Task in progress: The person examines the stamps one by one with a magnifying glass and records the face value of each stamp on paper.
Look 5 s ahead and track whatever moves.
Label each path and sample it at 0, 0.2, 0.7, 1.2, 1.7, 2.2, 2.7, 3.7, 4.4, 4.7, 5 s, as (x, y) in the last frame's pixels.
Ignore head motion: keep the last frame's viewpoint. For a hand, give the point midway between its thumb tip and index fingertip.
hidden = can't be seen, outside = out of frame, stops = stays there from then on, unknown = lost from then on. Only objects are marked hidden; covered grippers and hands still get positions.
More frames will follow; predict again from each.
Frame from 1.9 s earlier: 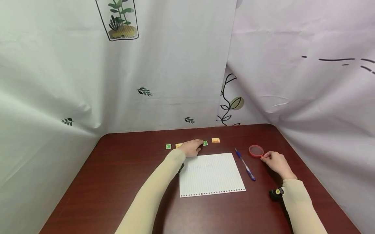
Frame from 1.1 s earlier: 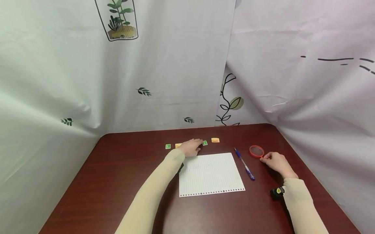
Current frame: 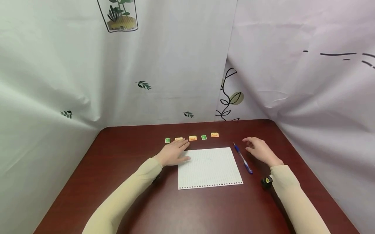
blue ballpoint pen: (243, 159) (243, 159) (243, 160) (231, 160) (223, 155) (222, 146) (223, 131) (226, 144) stops
left hand: (187, 152) (186, 156) (184, 161) (183, 164) (183, 164) unknown
right hand: (244, 146) (240, 148) (236, 150) (234, 152) (233, 155) (233, 153) (228, 143) (217, 153) stops

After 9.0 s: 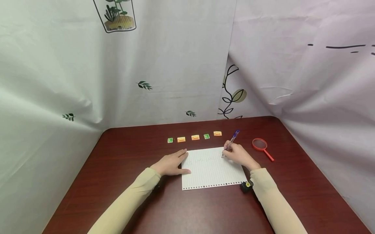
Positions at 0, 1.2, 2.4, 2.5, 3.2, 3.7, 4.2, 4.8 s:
blue ballpoint pen: (231, 143) (235, 141) (242, 139) (243, 140) (246, 150) (247, 156) (246, 159) (246, 162)
right hand: (223, 153) (227, 152) (233, 147) (233, 146) (237, 146) (241, 150) stops

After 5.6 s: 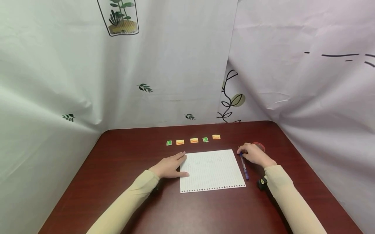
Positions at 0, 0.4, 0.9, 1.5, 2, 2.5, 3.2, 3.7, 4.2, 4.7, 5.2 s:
red magnifying glass: (260, 146) (260, 146) (260, 146) (260, 146) (260, 146) (258, 147) (257, 148) (251, 138) (235, 132) (227, 132) (224, 135)
left hand: (184, 167) (184, 166) (184, 162) (200, 142) (213, 140) (216, 144) stops
right hand: (240, 156) (239, 156) (241, 152) (258, 145) (267, 153) (264, 158) (264, 159) (257, 149) (240, 142) (230, 142) (227, 145)

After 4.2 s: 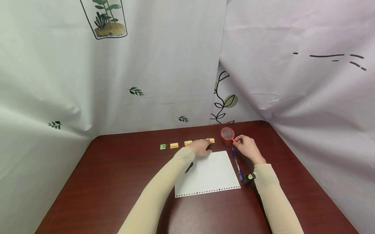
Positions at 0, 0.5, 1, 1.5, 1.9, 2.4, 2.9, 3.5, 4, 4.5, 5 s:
red magnifying glass: (228, 135) (220, 134) (217, 137) (215, 139) (215, 139) (217, 141) (216, 142) (215, 142) (218, 138) (226, 136) (239, 138)
right hand: (234, 143) (224, 144) (221, 147) (220, 148) (220, 149) (222, 149) (222, 150) (221, 150) (223, 147) (233, 144) (245, 147)

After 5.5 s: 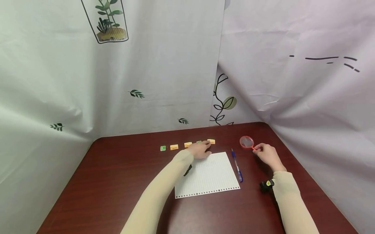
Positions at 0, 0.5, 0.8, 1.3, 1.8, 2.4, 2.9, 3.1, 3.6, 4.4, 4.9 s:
red magnifying glass: (247, 142) (253, 148) (253, 150) (254, 151) (255, 149) (255, 149) (255, 149) (255, 149) (255, 149) (255, 149) hidden
blue ballpoint pen: (237, 165) (237, 165) (237, 165) (237, 165) (237, 165) (237, 165) (234, 166) (228, 166) (218, 153) (222, 144) (229, 134)
left hand: (209, 149) (207, 149) (200, 148) (183, 152) (179, 159) (178, 171) unknown
right hand: (254, 152) (260, 158) (261, 159) (261, 156) (246, 152) (235, 154) (232, 156) (231, 156) (229, 155) (233, 150) (234, 147)

